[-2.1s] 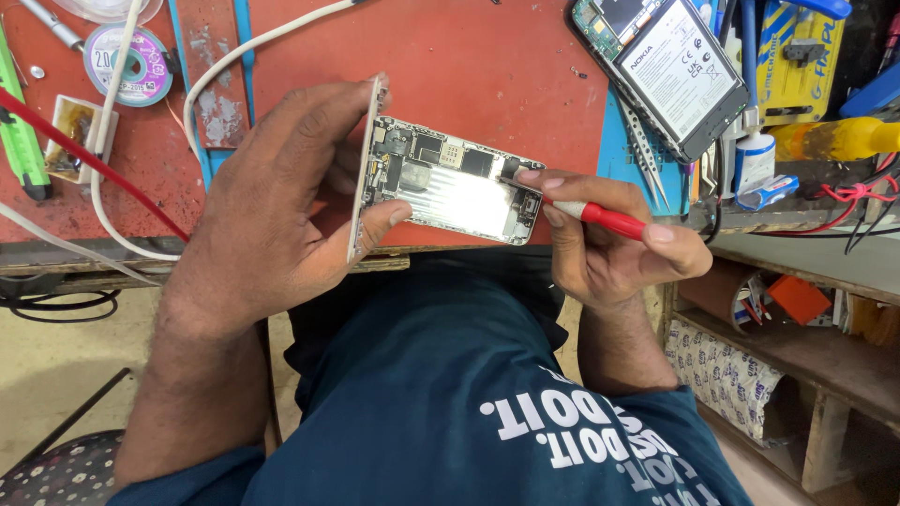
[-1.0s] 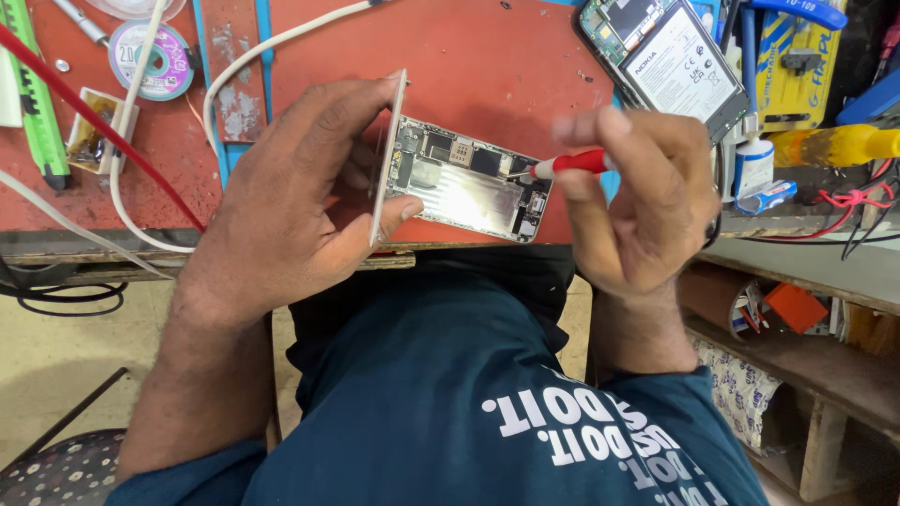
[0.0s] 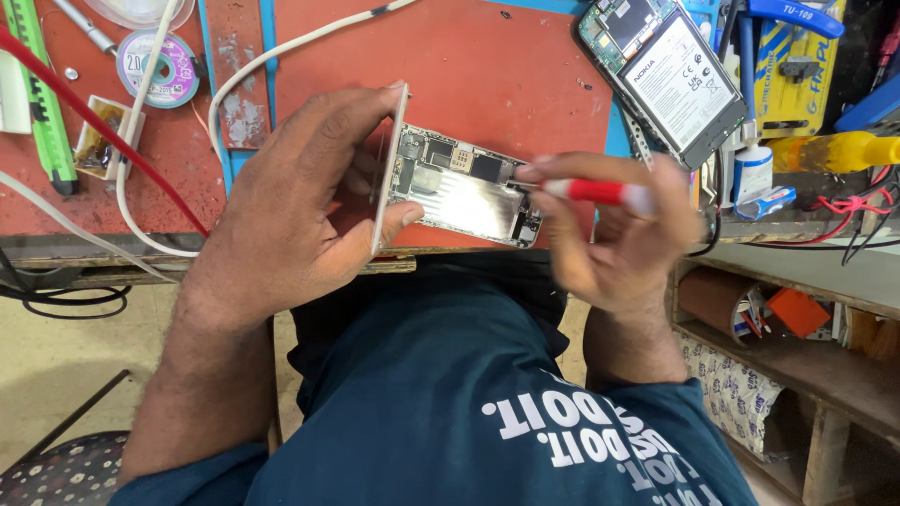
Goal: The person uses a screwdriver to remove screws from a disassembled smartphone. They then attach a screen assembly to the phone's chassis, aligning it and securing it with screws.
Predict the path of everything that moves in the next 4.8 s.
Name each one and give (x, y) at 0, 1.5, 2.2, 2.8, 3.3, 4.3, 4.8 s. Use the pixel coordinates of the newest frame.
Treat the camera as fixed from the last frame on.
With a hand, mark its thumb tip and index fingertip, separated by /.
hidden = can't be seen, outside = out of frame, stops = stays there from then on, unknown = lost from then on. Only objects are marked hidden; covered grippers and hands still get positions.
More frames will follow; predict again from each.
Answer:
red and white screwdriver: (582, 190) (699, 35) (691, 81) (605, 187) (596, 190) (559, 182) (562, 182)
right hand: (543, 184)/(683, 135) (620, 45)/(643, 9) (623, 94)/(753, 69) (550, 191)/(677, 163) (544, 188)/(661, 168) (557, 192)/(607, 160) (569, 187)/(594, 150)

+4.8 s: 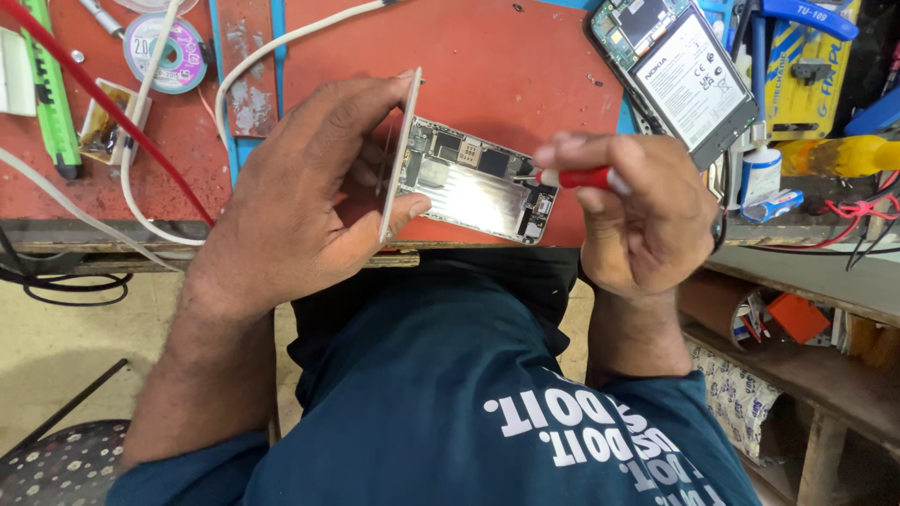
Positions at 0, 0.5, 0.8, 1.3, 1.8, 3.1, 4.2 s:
red and white screwdriver: (577, 177) (568, 179) (788, 180) (711, 133) (683, 120) (594, 139) (581, 152)
opened white smartphone with hinged screen: (471, 183) (466, 183) (472, 174) (475, 174) (476, 177) (454, 189) (457, 190)
left hand: (417, 204)/(407, 78) (416, 204)/(405, 80) (425, 196)/(407, 72) (431, 196)/(415, 72) (427, 201)/(410, 77) (401, 212)/(399, 96) (397, 216)/(397, 98)
right hand: (582, 183)/(611, 145) (567, 196)/(618, 165) (769, 185)/outside (660, 135)/(809, 134) (641, 120)/(776, 123) (551, 149)/(659, 114) (547, 155)/(640, 133)

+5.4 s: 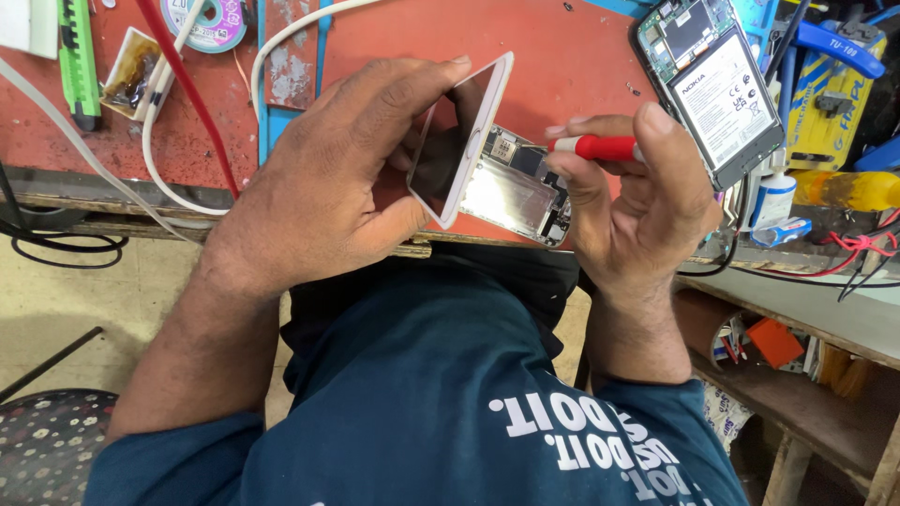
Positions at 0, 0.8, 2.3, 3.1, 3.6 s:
red and white screwdriver: (591, 146) (594, 136) (590, 139) (594, 134) (611, 57)
opened white smartphone with hinged screen: (492, 180) (499, 177) (499, 176) (507, 169) (514, 177)
left hand: (421, 191)/(459, 73) (417, 189)/(461, 67) (404, 187)/(467, 50) (452, 185)/(464, 51) (417, 194)/(467, 54)
right hand: (552, 160)/(653, 110) (580, 137)/(648, 94) (563, 144)/(638, 88) (576, 143)/(625, 92) (608, 78)/(644, 76)

